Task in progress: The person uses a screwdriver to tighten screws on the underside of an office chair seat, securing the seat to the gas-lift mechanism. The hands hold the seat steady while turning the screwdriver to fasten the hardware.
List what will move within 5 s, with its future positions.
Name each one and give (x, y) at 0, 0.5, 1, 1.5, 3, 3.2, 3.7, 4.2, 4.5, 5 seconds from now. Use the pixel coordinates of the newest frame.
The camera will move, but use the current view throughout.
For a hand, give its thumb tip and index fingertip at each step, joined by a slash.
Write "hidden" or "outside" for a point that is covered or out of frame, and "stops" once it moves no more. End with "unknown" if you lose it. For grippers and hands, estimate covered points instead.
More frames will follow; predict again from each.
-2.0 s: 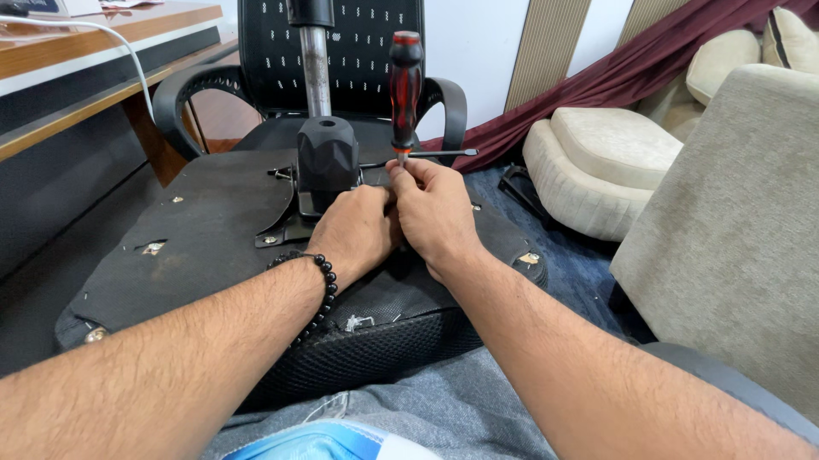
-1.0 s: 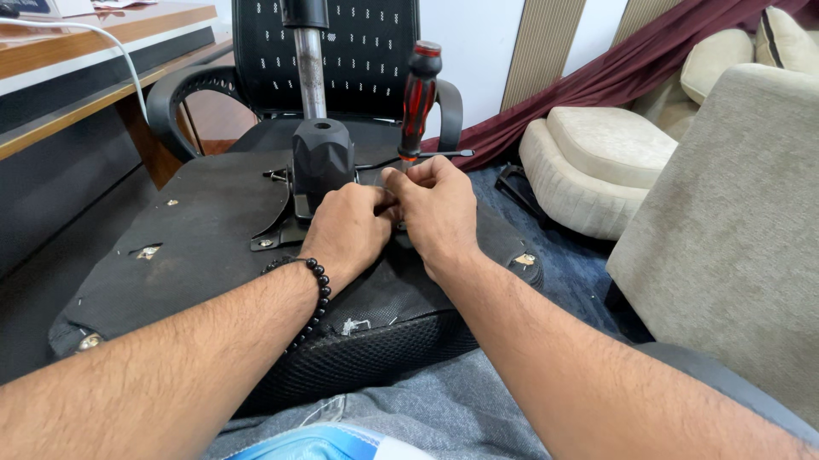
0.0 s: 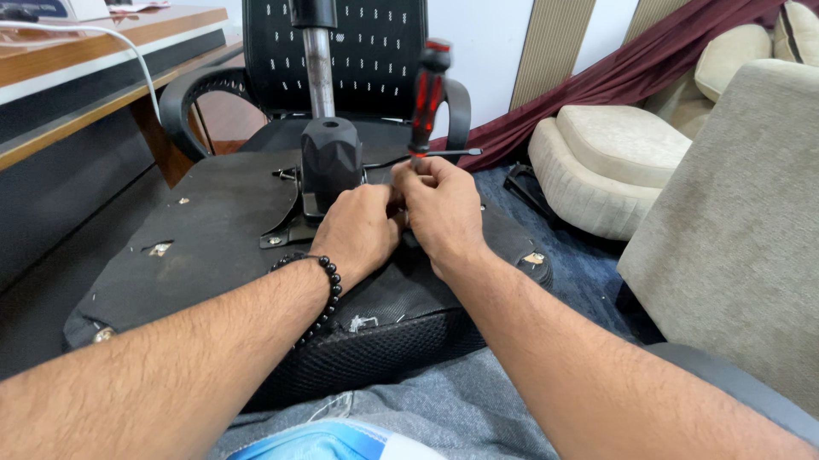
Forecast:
red and black screwdriver: (424, 120) (408, 121) (407, 120) (402, 120) (391, 126) (395, 128) (410, 135) (406, 124) (408, 124) (413, 121)
left hand: (399, 218)/(400, 211) (403, 209)/(400, 207) (406, 206)/(398, 214) (398, 203)/(394, 216) (405, 218)/(387, 222) (405, 206)/(391, 221) (398, 214)/(392, 225) (402, 204)/(399, 216) (407, 201)/(397, 211) (398, 215)/(400, 207)

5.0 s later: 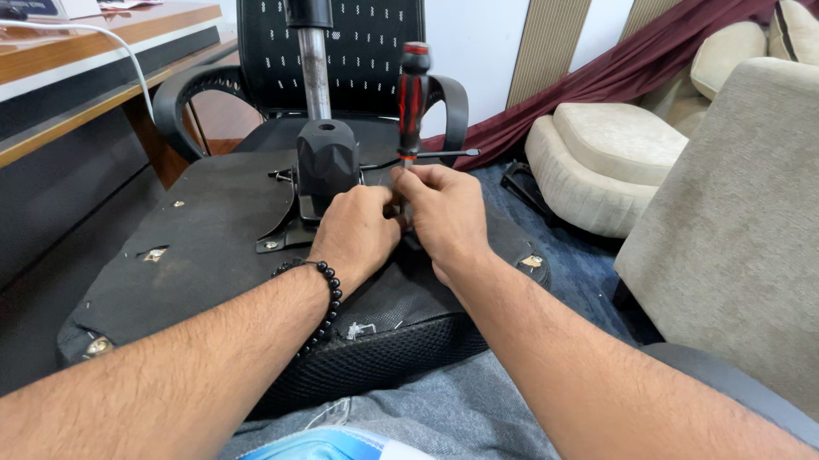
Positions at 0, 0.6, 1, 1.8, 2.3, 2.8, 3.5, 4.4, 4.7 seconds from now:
red and black screwdriver: (409, 124) (456, 138) (442, 135) (421, 125) (408, 122) stops
left hand: (395, 218)/(397, 210) (406, 221)/(396, 216) (407, 218)/(402, 226) (405, 211)/(405, 212) (407, 213)/(398, 207) (403, 212)/(397, 216) (403, 204)/(394, 215) (408, 205)/(401, 207) (400, 205)/(395, 215)
right hand: (395, 171)/(394, 178) (418, 140)/(425, 152) (417, 142)/(425, 162) (415, 152)/(414, 151) (401, 153)/(415, 134) (394, 172)/(409, 169) (394, 180)/(408, 175) (396, 169)/(402, 174) (401, 167)/(393, 173)

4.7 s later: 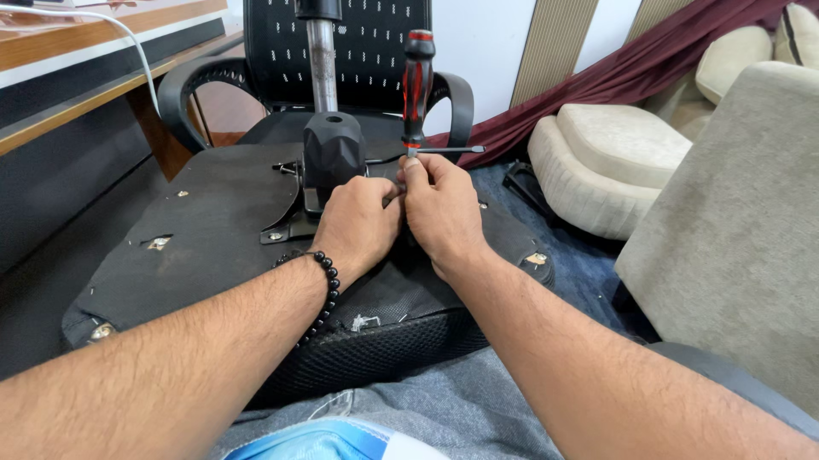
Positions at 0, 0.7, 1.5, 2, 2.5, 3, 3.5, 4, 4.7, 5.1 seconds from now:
right hand: (404, 160)/(396, 166) (400, 162)/(400, 163) (403, 157)/(418, 172) (403, 164)/(393, 175) (400, 162)/(400, 168) (392, 165)/(404, 165) (402, 160)/(395, 167) (396, 164)/(396, 165) (407, 161)/(401, 167) (396, 164)/(407, 166)

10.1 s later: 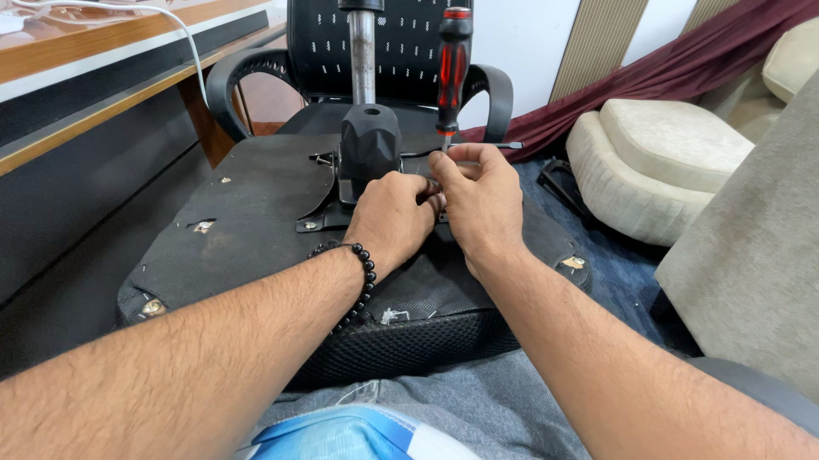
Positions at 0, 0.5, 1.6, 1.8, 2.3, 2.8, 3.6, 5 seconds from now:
red and black screwdriver: (449, 100) (451, 99) (465, 103) (467, 102) (481, 104) (458, 101) (468, 102) (455, 103)
right hand: (436, 156)/(448, 156) (438, 156)/(446, 153) (449, 155)/(446, 159) (451, 153)/(440, 159) (456, 149)/(450, 155) (437, 153)/(433, 158) (444, 147)/(431, 173) (440, 158)/(437, 163)

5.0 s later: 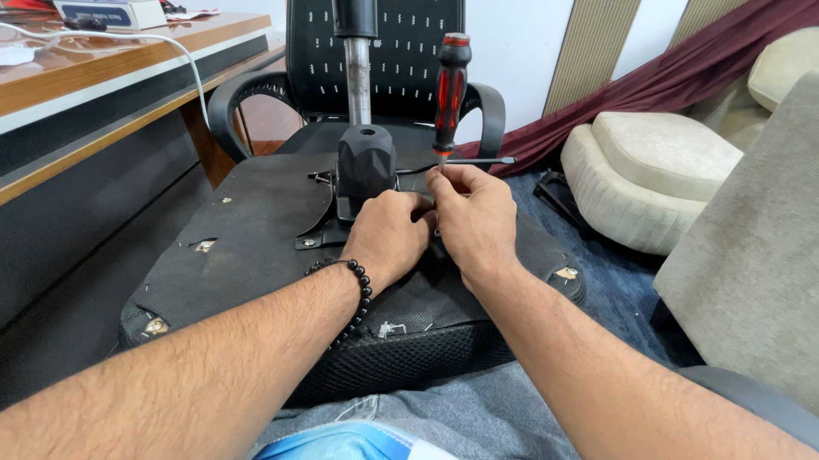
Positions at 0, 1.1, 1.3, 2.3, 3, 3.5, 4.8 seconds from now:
red and black screwdriver: (447, 120) (456, 117) (461, 117) (433, 118) (410, 128) (425, 121) (432, 130)
right hand: (433, 174)/(431, 178) (435, 175)/(443, 169) (443, 168)/(433, 158) (428, 173)/(419, 168) (422, 177)/(409, 172) (425, 176)/(426, 177) (420, 177)/(413, 176)

